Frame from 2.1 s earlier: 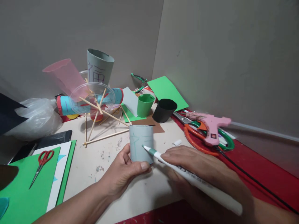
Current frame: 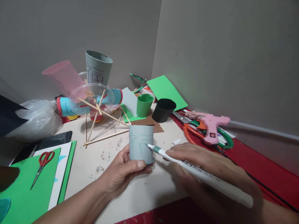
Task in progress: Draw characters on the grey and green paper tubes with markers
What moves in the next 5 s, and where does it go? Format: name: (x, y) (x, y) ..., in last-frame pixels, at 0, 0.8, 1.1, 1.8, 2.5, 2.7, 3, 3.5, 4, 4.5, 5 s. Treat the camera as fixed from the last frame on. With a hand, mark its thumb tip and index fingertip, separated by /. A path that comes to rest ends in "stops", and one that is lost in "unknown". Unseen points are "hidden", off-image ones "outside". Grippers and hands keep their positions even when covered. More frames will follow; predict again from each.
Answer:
white marker with green band: (201, 174) (207, 169) (207, 168) (211, 175) (215, 173) (214, 172) (218, 179) (212, 181) (205, 183) (219, 179) (222, 182)
left hand: (148, 164)/(146, 148) (143, 161)/(147, 150) (142, 161)/(148, 151) (141, 160)/(149, 152) (141, 160)/(149, 152) (141, 160)/(150, 152) (140, 161)/(150, 153) (143, 162)/(150, 154) (147, 166)/(149, 155) (143, 163)/(149, 154) (144, 164)/(151, 154)
right hand: (178, 163)/(168, 159) (182, 158)/(174, 155) (183, 158)/(174, 154) (185, 163)/(175, 162) (186, 160)/(180, 156) (184, 159)/(175, 155) (186, 166)/(178, 161) unknown

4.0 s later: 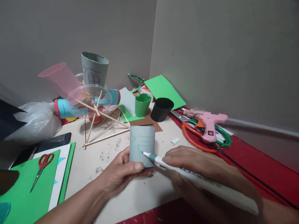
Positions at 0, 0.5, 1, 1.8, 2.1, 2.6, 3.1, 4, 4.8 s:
grey paper tube: (142, 146) (140, 145) (140, 145) (140, 144) (141, 144) (140, 144) (139, 143) (137, 142) (142, 149)
white marker with green band: (201, 182) (214, 177) (216, 180) (216, 187) (202, 194) (205, 190) (214, 187) hidden (190, 135)
left hand: (145, 166)/(147, 155) (141, 163)/(148, 153) (142, 164)/(149, 154) (142, 163)/(147, 153) (143, 164)/(146, 153) (142, 164)/(146, 152) (138, 162)/(147, 152) (133, 159)/(146, 150) (139, 169)/(140, 146)
right hand: (177, 170)/(165, 167) (181, 161)/(174, 159) (182, 164)/(176, 159) (178, 171)/(167, 169) (174, 182)/(164, 182) (176, 177)/(164, 178) (178, 172)/(171, 171) unknown

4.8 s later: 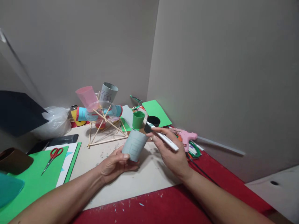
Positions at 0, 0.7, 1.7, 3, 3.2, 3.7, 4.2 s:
grey paper tube: (135, 145) (135, 147) (139, 141) (146, 149) (146, 154) (150, 160) (150, 158)
white marker with green band: (163, 137) (160, 140) (161, 133) (169, 132) (164, 134) (168, 136) (168, 134)
left hand: (131, 157)/(134, 146) (136, 163)/(126, 139) (129, 148)/(124, 137) (129, 154)/(134, 154) (134, 158)/(136, 153) (146, 173)/(142, 152) (136, 167)/(128, 149)
right hand: (153, 135)/(151, 131) (149, 141)/(149, 135) (149, 134)/(151, 129) (162, 139)/(157, 131) (158, 140)/(154, 133) (161, 142)/(155, 135) (162, 142)/(156, 135)

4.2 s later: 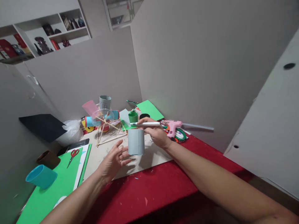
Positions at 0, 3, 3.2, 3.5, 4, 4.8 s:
grey paper tube: (136, 142) (119, 147) (120, 147) (120, 142) (121, 142) (121, 150)
white marker with green band: (146, 124) (126, 142) (126, 143) (133, 136) (139, 132) (134, 139)
right hand: (143, 130)/(138, 125) (121, 146)/(117, 143) (122, 147)/(118, 144) (125, 141)/(124, 137) (132, 137)/(132, 131) (132, 145)/(132, 139)

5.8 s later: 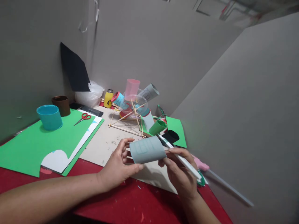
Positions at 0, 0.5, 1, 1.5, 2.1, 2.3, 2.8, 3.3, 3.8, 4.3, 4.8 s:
grey paper tube: (148, 150) (145, 145) (145, 146) (148, 144) (146, 146) (145, 147) (145, 147) (150, 145) (148, 147) (147, 150) (148, 151)
white marker with green band: (179, 157) (183, 152) (177, 153) (184, 154) (181, 151) (180, 151) (178, 148) (184, 148) (183, 150) (181, 150) (188, 151)
left hand: (144, 167)/(135, 143) (134, 156)/(132, 138) (133, 155)/(135, 139) (139, 163)/(134, 135) (144, 155)/(130, 131) (142, 155)/(131, 132) (139, 150)/(139, 140) (143, 159)/(127, 129) (146, 162)/(128, 129) (144, 161)/(131, 136) (146, 163)/(134, 136)
right hand: (164, 159)/(170, 152) (173, 151)/(174, 144) (164, 150)/(165, 144) (167, 150)/(168, 145) (165, 151)/(166, 145) (164, 152)/(166, 146) (164, 149)/(165, 141) (168, 143)/(170, 139) (169, 146)/(169, 142) (166, 147)/(166, 142) (176, 146)/(173, 140)

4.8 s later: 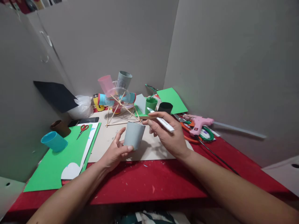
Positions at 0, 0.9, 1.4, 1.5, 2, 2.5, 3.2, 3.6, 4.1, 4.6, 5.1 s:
grey paper tube: (134, 136) (122, 128) (129, 131) (130, 133) (133, 135) (133, 130) (135, 126) (136, 127) stops
white marker with green band: (161, 120) hidden hidden hidden (162, 119) (151, 116) (157, 130) (160, 131) (155, 133) (155, 133) (153, 132)
left hand: (134, 146)/(126, 128) (113, 132)/(127, 134) (122, 139)/(129, 133) (126, 142)/(126, 129) (134, 149)/(123, 126) (138, 142)/(125, 121) (140, 133)/(130, 122) (141, 134)/(135, 125) (141, 133)/(136, 128) (141, 136)/(135, 129) (142, 136)/(134, 129)

